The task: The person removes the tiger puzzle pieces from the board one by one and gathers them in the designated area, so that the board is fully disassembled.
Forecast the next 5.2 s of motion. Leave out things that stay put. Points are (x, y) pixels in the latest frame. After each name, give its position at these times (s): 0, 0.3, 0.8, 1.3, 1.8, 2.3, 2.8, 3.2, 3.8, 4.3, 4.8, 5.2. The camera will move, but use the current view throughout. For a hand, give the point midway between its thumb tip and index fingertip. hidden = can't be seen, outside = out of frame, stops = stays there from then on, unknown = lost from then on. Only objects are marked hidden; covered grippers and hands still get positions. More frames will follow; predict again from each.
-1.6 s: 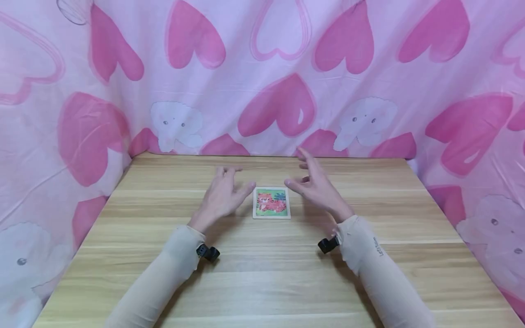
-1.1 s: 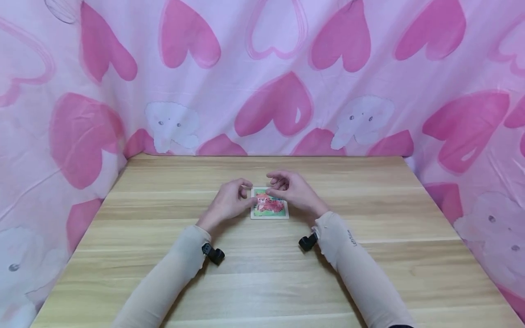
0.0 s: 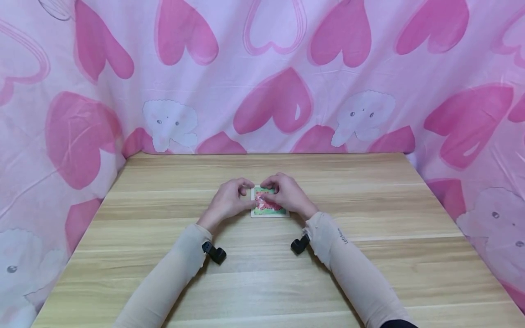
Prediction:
green and orange corner puzzle piece: (260, 191) (260, 192) (260, 191) (261, 191) (269, 187) (327, 173) (338, 187) stops
right hand: (261, 193) (261, 193) (261, 191) (261, 191) (271, 185) (330, 173) (342, 187) (341, 189) (341, 188) (340, 189) (343, 186) (341, 167)

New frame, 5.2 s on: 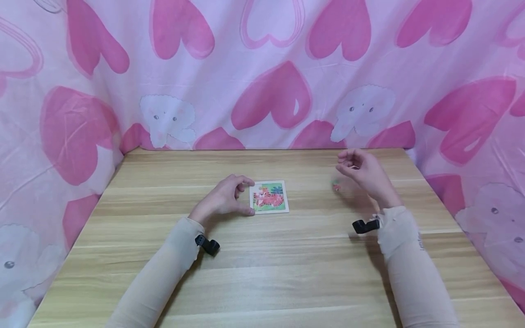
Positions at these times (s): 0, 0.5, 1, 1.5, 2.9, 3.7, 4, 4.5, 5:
tiger face puzzle piece: (258, 197) (258, 197) (258, 197) (258, 197) (258, 196) (260, 195) (260, 195) (268, 184) (316, 160)
right hand: (340, 163) (303, 153) (270, 180) (263, 195) (260, 199) (260, 197) (261, 197) (272, 185) (321, 162)

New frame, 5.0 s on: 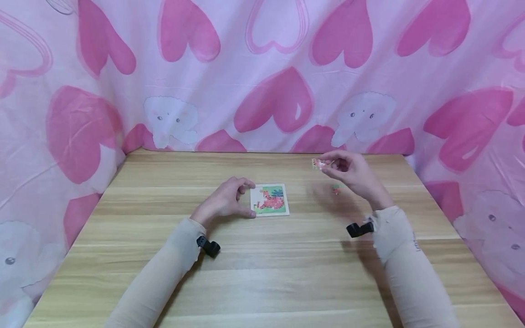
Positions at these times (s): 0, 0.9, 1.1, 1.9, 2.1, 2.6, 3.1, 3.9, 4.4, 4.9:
tiger face puzzle piece: (317, 164) (337, 198) stops
right hand: (322, 166) (343, 201) (342, 202) (343, 203) (344, 203) (344, 203) (343, 203) (331, 161) (294, 162) (271, 185)

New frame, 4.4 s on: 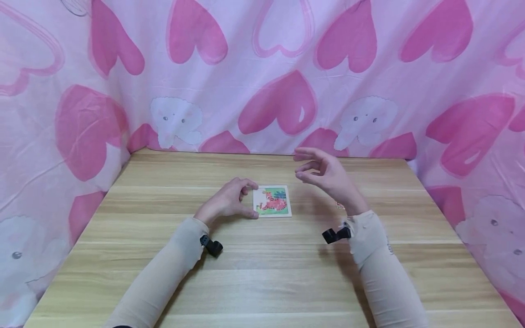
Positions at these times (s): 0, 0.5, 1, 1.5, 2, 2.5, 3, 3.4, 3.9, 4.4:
tiger paws corner puzzle piece: (262, 210) (262, 210) (262, 210) (262, 210) (262, 209) (261, 209) (262, 209) (262, 207) (269, 196) (318, 171)
right hand: (298, 163) (274, 187) (268, 198) (265, 206) (263, 210) (263, 210) (263, 209) (262, 209) (271, 196) (320, 172)

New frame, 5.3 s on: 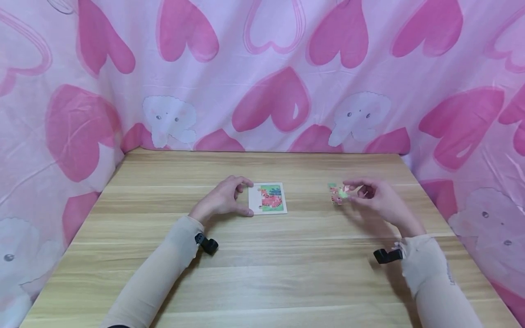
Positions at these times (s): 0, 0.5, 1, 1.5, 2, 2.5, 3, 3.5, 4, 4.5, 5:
tiger paws corner puzzle piece: (344, 192) (340, 210) stops
right hand: (349, 193) (344, 212) (344, 214) (344, 214) (343, 215) (347, 204) (339, 175) (311, 157) (281, 167) (268, 182) (263, 187)

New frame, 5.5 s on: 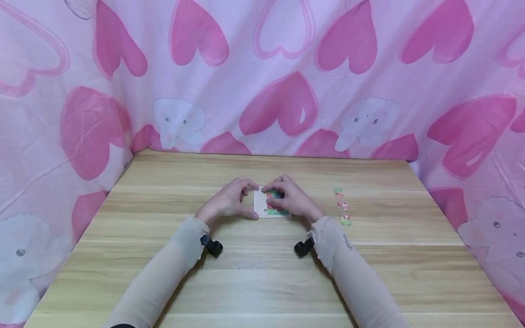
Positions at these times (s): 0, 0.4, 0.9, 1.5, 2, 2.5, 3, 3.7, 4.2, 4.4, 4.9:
green edge puzzle piece: (272, 194) (271, 194) (271, 192) (271, 193) (272, 194) (281, 181) (317, 171) (321, 188) stops
right hand: (265, 196) (265, 197) (267, 198) (266, 195) (273, 196) (285, 184) (321, 174) (325, 189) stops

